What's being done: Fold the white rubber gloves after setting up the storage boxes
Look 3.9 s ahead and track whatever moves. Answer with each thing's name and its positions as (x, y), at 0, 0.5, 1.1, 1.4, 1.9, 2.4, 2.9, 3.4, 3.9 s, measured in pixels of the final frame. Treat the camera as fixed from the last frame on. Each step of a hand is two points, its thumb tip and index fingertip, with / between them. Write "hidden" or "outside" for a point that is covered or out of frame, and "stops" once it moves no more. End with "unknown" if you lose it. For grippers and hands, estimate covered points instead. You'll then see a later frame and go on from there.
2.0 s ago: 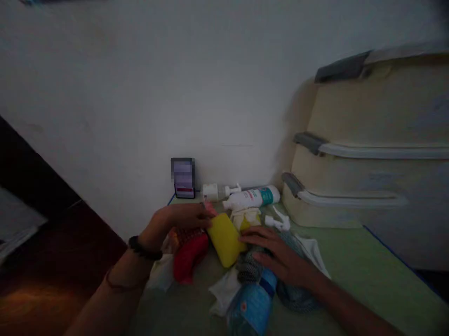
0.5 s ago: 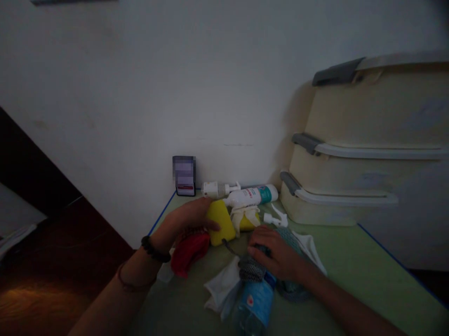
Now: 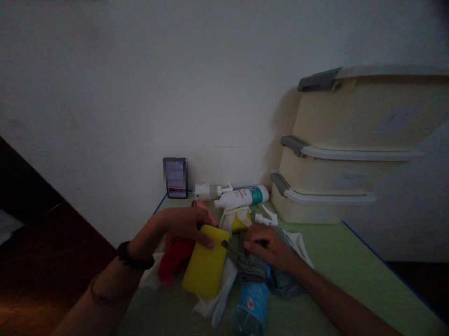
large yellow sponge: (207, 262) (205, 273) stops
gray-green woven cloth: (252, 264) (249, 273) (245, 271) (245, 271) (246, 271) (248, 264) (252, 269) (242, 262) (242, 262)
clear bottle with blue label: (252, 302) (258, 310) (253, 302) stops
left hand: (212, 247)/(212, 240) (209, 242)/(208, 239) (221, 226)/(214, 231) (221, 226)/(214, 231) (220, 226)/(214, 231) (220, 226)/(216, 230) (220, 226)/(215, 231) (219, 225)/(223, 222) (217, 230)/(222, 229)
right hand: (244, 243)/(248, 255) (241, 276)/(244, 274) (242, 257)/(245, 266) (242, 257)/(245, 266) (242, 259)/(235, 261) (243, 276)/(248, 264) (241, 257)/(239, 266) (257, 229)/(253, 226) (270, 258)/(265, 252)

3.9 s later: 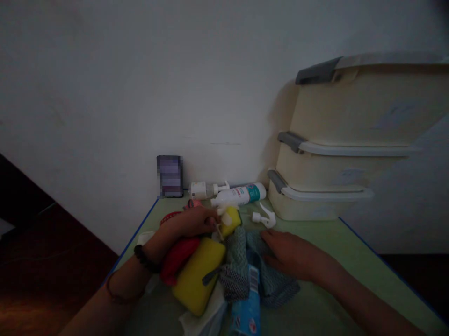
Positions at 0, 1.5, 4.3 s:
cream storage box: (354, 107) (354, 107) (227, 205)
white box lid with gray handle: (375, 60) (375, 60) (231, 148)
left hand: (214, 229)/(218, 229) (263, 140)/(265, 138) unknown
right hand: (267, 257)/(262, 251) (370, 144)/(362, 151) (335, 148)/(292, 155)

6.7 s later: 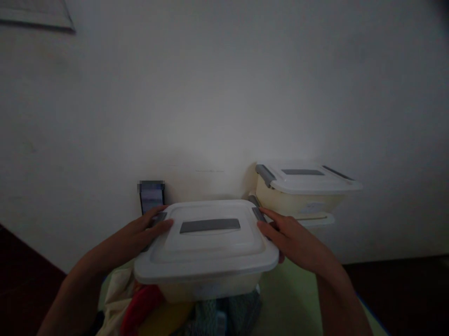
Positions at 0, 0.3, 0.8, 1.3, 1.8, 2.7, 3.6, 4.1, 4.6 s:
cream storage box: (210, 288) (210, 285) (221, 283) hidden hidden (193, 300) (194, 297) (192, 297) (196, 290)
white box lid with gray handle: (209, 234) (207, 232) (225, 226) (212, 228) (211, 230) (197, 239) (199, 238) (196, 239) (199, 236)
right hand: (258, 222)/(256, 212) (256, 219)/(255, 206) (267, 212)/(264, 197) (256, 217)/(257, 198) (257, 215)/(257, 195) (245, 225)/(243, 208) (246, 224)/(248, 211) (249, 223)/(245, 210) (263, 218)/(256, 213)

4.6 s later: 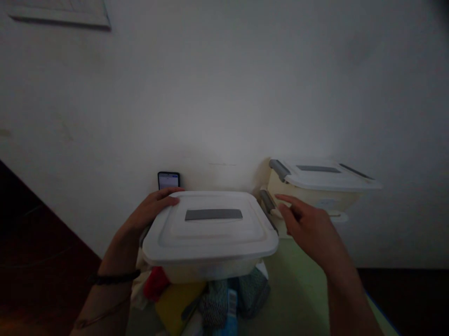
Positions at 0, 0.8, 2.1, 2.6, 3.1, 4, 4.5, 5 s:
cream storage box: (210, 268) (212, 264) (215, 265) (214, 256) (214, 241) (215, 238) (217, 238) (214, 221)
white box lid with gray handle: (213, 222) (214, 220) (214, 221) (236, 215) (329, 261) (319, 278) (320, 286) (320, 286)
left hand: (181, 199)/(185, 192) (186, 191)/(190, 191) (182, 191)/(193, 193) (186, 198)/(194, 194) (192, 204)/(192, 196) (191, 204)/(190, 194) (190, 205)/(190, 196) (170, 192)/(176, 179)
right hand: (275, 210)/(267, 205) (241, 235)/(230, 217) (201, 214)/(221, 218) (229, 185)/(244, 206) (304, 226)/(327, 249) (305, 260)/(303, 251) (288, 222)/(272, 244) (270, 202)/(270, 227)

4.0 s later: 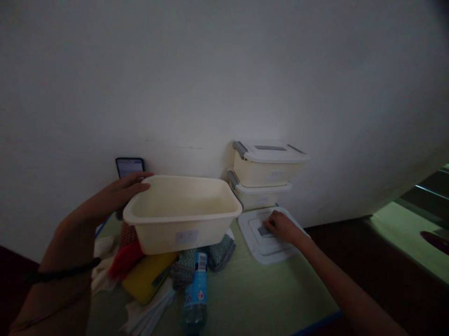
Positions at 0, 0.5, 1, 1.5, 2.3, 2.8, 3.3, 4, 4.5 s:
cream storage box: (184, 215) (184, 212) (178, 195) (188, 196) (195, 199) (198, 202) (199, 203) (258, 220) (283, 221)
white box lid with gray handle: (271, 232) (287, 255) stops
left hand: (155, 184)/(155, 178) (153, 184)/(155, 178) (130, 172)/(137, 162) (138, 167)/(147, 164) (137, 167)/(142, 161) (137, 176)/(147, 185) unknown
right hand: (262, 223)/(262, 217) (244, 190)/(234, 211) (228, 174)/(229, 195) (239, 170)/(238, 160) (245, 176)/(241, 164) (244, 175)/(238, 167) (246, 179)/(235, 170) (296, 189)/(289, 192) (313, 201)/(309, 204)

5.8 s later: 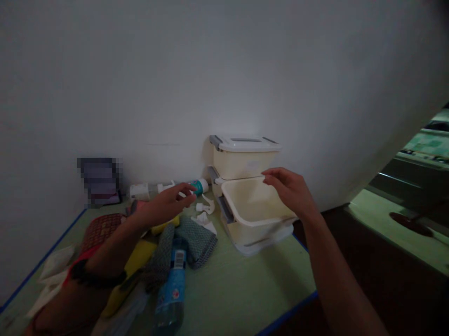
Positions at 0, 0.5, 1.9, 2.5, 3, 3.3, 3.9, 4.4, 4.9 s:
gray-green woven cloth: (160, 257) (160, 257) (160, 257) (160, 257) (149, 226) (165, 200) (152, 209) (186, 212) (181, 234)
left hand: (198, 198)/(197, 195) (139, 205)/(143, 203) (145, 218)/(148, 212) (146, 220)/(151, 215) (134, 220)/(139, 217) (141, 221)/(147, 209) (144, 201)/(138, 197) (145, 211)/(143, 216) (130, 218)/(133, 209)
right hand: (266, 177)/(262, 176) (170, 183)/(166, 185) (178, 229)/(181, 226) (182, 233)/(177, 227) (165, 226)/(169, 228) (174, 195)/(182, 202) (165, 203)/(169, 199) (186, 189)/(186, 186) (175, 240)/(169, 232)

